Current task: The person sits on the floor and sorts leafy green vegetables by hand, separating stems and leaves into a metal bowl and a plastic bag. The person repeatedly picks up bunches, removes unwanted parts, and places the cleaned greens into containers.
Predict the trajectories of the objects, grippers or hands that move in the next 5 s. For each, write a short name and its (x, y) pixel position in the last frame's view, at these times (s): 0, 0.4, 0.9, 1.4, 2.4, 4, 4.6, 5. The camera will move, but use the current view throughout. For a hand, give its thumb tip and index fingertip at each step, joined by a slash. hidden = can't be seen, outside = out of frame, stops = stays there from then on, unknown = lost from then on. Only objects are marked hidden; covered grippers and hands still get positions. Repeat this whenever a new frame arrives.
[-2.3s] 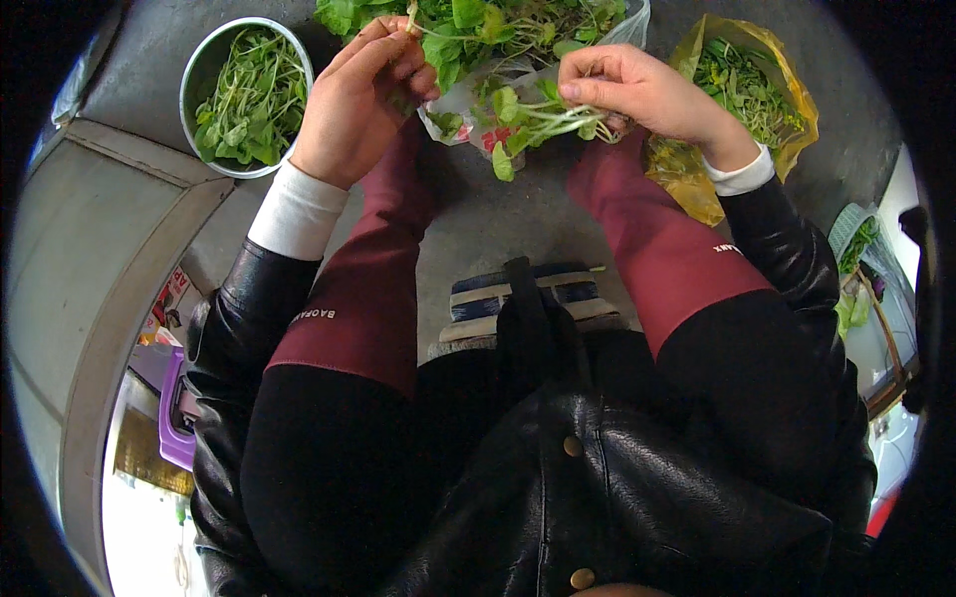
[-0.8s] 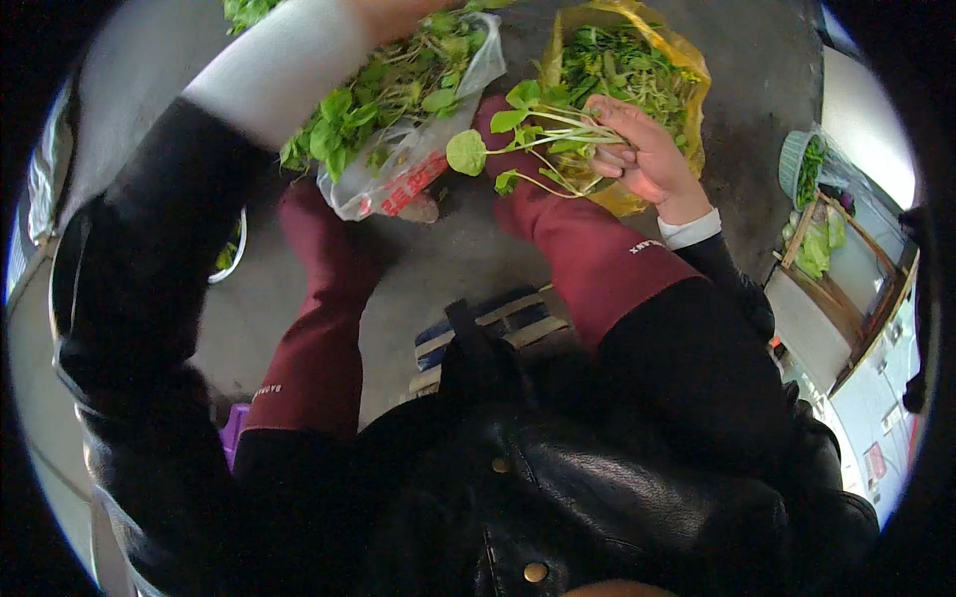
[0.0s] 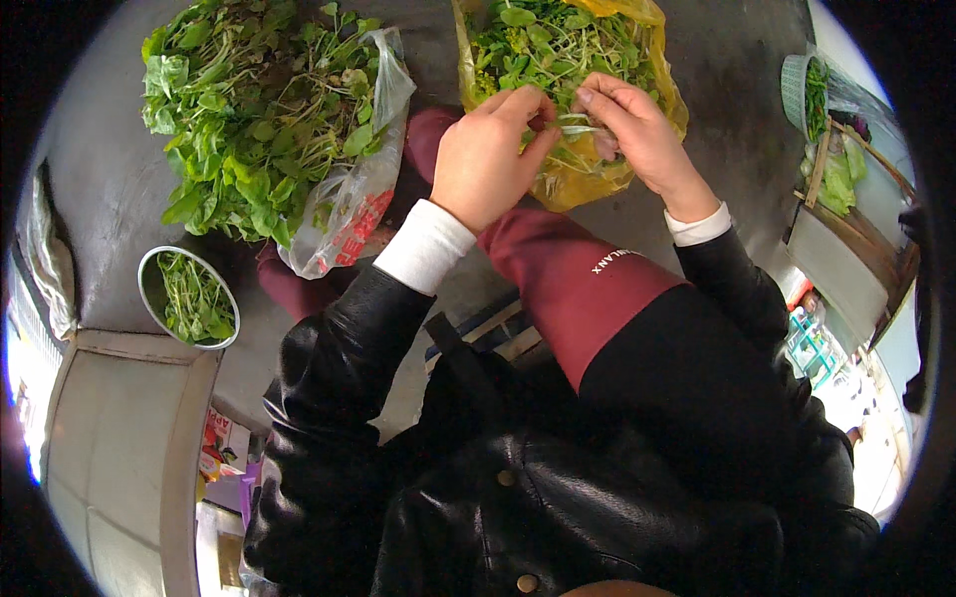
bunch of leafy greens with pale stems: (569, 125) (580, 130) (562, 140) (570, 139) (555, 115) (558, 141) (571, 157) (559, 143)
left hand: (553, 130)/(545, 111) (564, 127)/(558, 113) (539, 105)/(536, 92) (564, 101)/(557, 86) (448, 52)/(448, 42) (529, 105)/(548, 94) (567, 178)/(557, 155) (555, 126)/(566, 139)
right hand: (582, 91)/(577, 109) (590, 84)/(584, 102) (570, 106)/(568, 123) (570, 95)/(558, 108) (581, 87)/(594, 107) (589, 62)/(578, 70) (613, 55)/(598, 62) (598, 59)/(584, 67)

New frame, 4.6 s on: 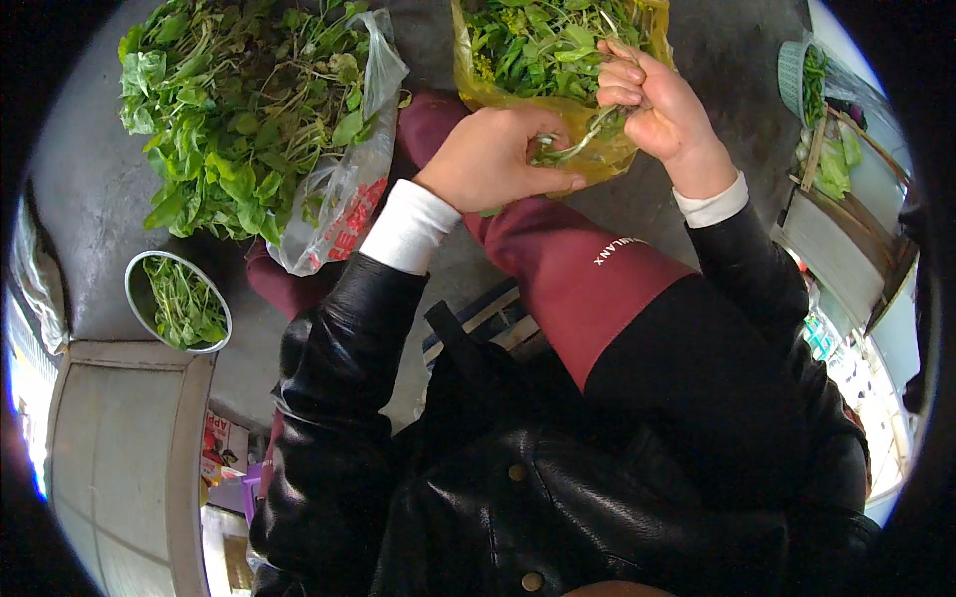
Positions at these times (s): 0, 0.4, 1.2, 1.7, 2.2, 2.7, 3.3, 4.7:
bunch of leafy greens with pale stems: (572, 145) (560, 130) (532, 175) (513, 156) (463, 129) (432, 110) (399, 92) (162, 302)
left hand: (569, 167)/(558, 143) (557, 114)/(567, 127) (550, 133)/(559, 126) (513, 124)/(523, 110) (460, 105)/(456, 76) (404, 106)/(414, 89) (412, 67)/(403, 63) (164, 295)/(153, 286)
right hand: (615, 40)/(600, 47) (600, 44)/(585, 52) (578, 63)/(581, 75) (591, 71)/(604, 78) (624, 61)/(616, 38) (595, 41)/(588, 27) (603, 46)/(598, 31) (440, 100)/(443, 89)

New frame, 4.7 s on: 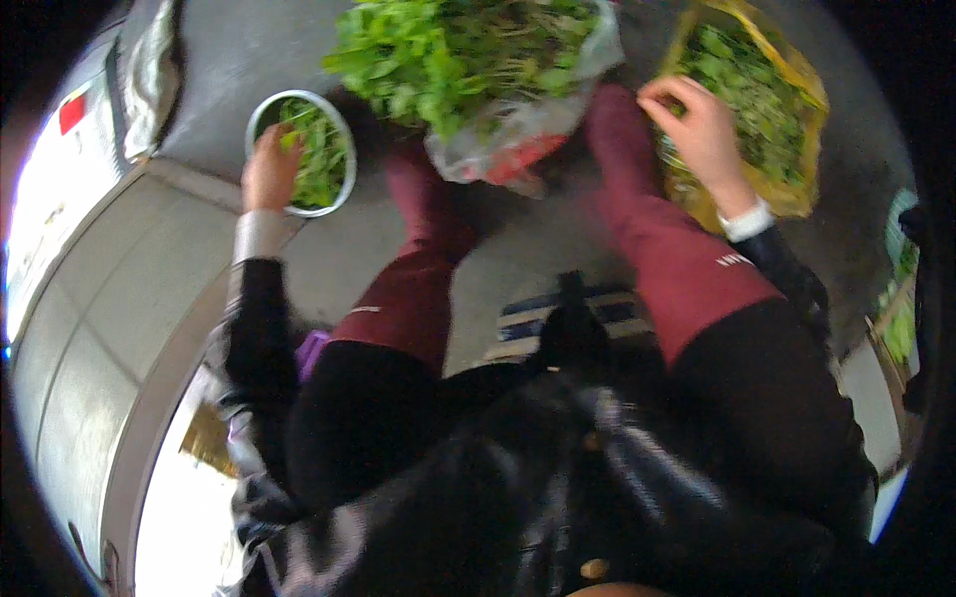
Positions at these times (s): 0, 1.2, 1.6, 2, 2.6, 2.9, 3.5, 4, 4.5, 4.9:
leafy green sprig: hidden hidden hidden hidden hidden hidden (566, 16) (559, 30) (515, 59) (672, 37)
left hand: (297, 137)/(287, 126) (537, 304)/(540, 287) (509, 279)/(510, 265) (499, 272)/(498, 258) (477, 240)/(473, 231) (431, 193)/(420, 198) (444, 166)/(447, 165) (449, 119)/(452, 108) (483, 102)/(493, 86) (322, 124)/(329, 99)
right hand: (646, 98)/(650, 92) (619, 100)/(614, 96) (628, 101)/(622, 94) (622, 99)/(614, 89) (616, 77)/(613, 64) (567, 18)/(573, 12) (560, 7)/(561, 3) (573, 7)/(570, 11) (512, 83)/(511, 78) (678, 73)/(681, 67)

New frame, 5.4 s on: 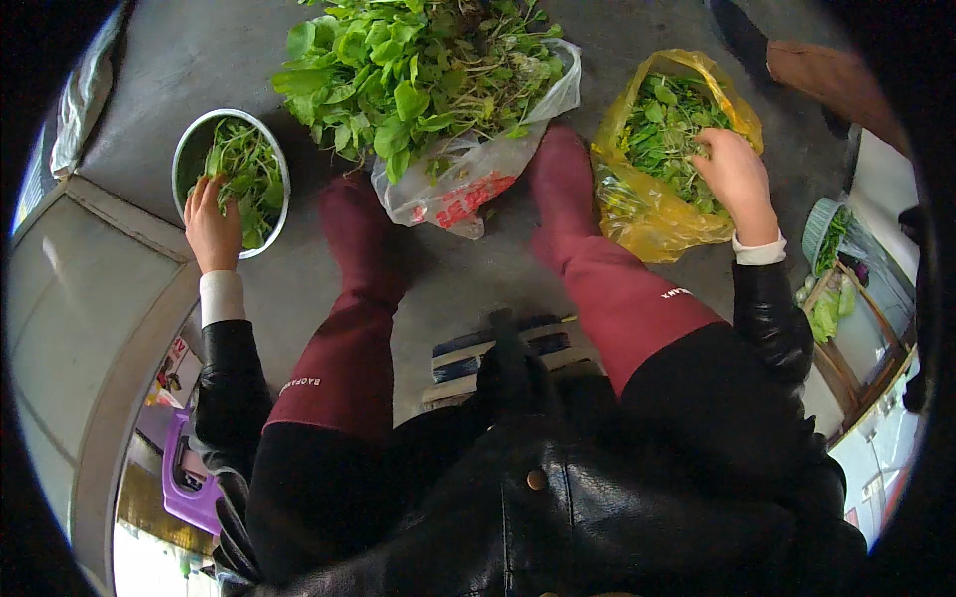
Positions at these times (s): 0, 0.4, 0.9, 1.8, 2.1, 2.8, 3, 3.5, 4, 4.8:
leafy green sprig: hidden hidden (494, 66) (263, 185) (231, 183) hidden hidden hidden hidden hidden
leafy green sprig: hidden hidden hidden hidden hidden hidden (476, 79) (463, 66) (435, 131) (435, 114)
left hand: (224, 198)/(220, 176) (260, 157)/(260, 144) (308, 155)/(307, 138) (256, 151)/(268, 120) (222, 184)/(214, 165) (309, 138)/(315, 120) (322, 151)/(320, 138) (328, 116)/(325, 86) (407, 130)/(397, 112) (431, 146)/(438, 147)
right hand: (700, 155)/(699, 136) (498, 79)/(494, 65) (533, 72)/(529, 67) (659, 79)/(649, 74) (704, 147)/(716, 140) (488, 89)/(470, 68) (490, 86)/(475, 69) (494, 70)/(479, 73) (492, 117)/(475, 123) (470, 100)/(452, 93)

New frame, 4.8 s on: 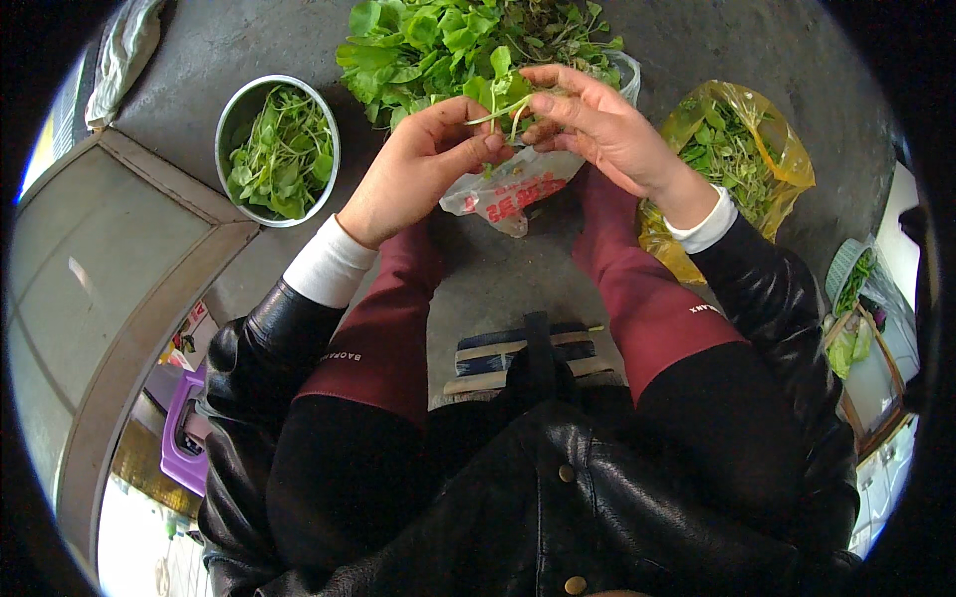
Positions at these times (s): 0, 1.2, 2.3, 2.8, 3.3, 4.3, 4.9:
leafy green sprig: (505, 107) (507, 162) (294, 138) hidden hidden hidden hidden
leafy green sprig: hidden hidden hidden (518, 111) (500, 110) (451, 89) (496, 157)
left hand: (499, 138)/(503, 141) (471, 142)/(500, 141) (309, 133)/(297, 98) (345, 140)/(343, 101) (496, 123)/(507, 72) (443, 95)/(461, 95) (484, 156)/(499, 160)
right hand: (542, 99)/(522, 90) (539, 121)/(530, 115) (570, 80)/(560, 67) (543, 115)/(546, 99) (534, 117)/(521, 90) (578, 74)/(572, 56) (518, 123)/(500, 129)

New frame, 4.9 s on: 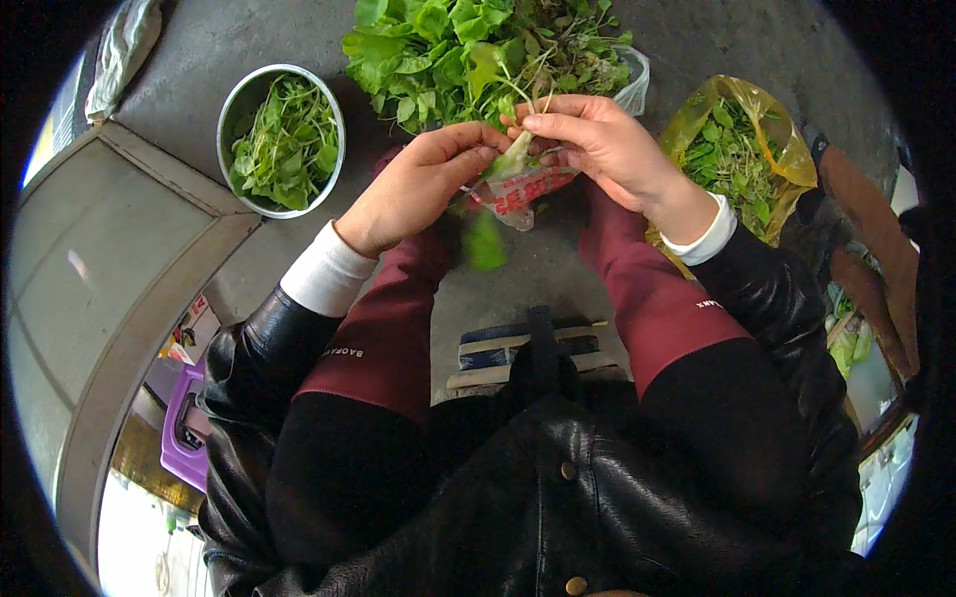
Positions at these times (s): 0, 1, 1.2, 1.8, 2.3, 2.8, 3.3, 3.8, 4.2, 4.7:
leafy green sprig: (508, 149) (514, 142) (513, 150) (292, 119) hidden hidden hidden hidden hidden hidden
leafy green sprig: hidden hidden hidden hidden hidden (539, 60) (542, 118) (539, 112) (568, 119) (757, 184)
left hand: (496, 147)/(510, 153) (508, 157)/(511, 156) (477, 159)/(506, 151) (292, 135)/(293, 104) (309, 133)/(315, 96) (374, 131)/(379, 110) (533, 120)/(537, 108) (526, 75)/(565, 98) (464, 106)/(503, 96) (290, 133)/(292, 100)
right hand: (531, 116)/(511, 121) (525, 148)/(515, 138) (536, 142)/(527, 131) (758, 200)/(767, 186) (753, 157)/(757, 147) (540, 55)/(549, 46) (558, 93)/(546, 91) (561, 65)/(539, 60) (598, 82)/(582, 71) (760, 189)/(763, 183)

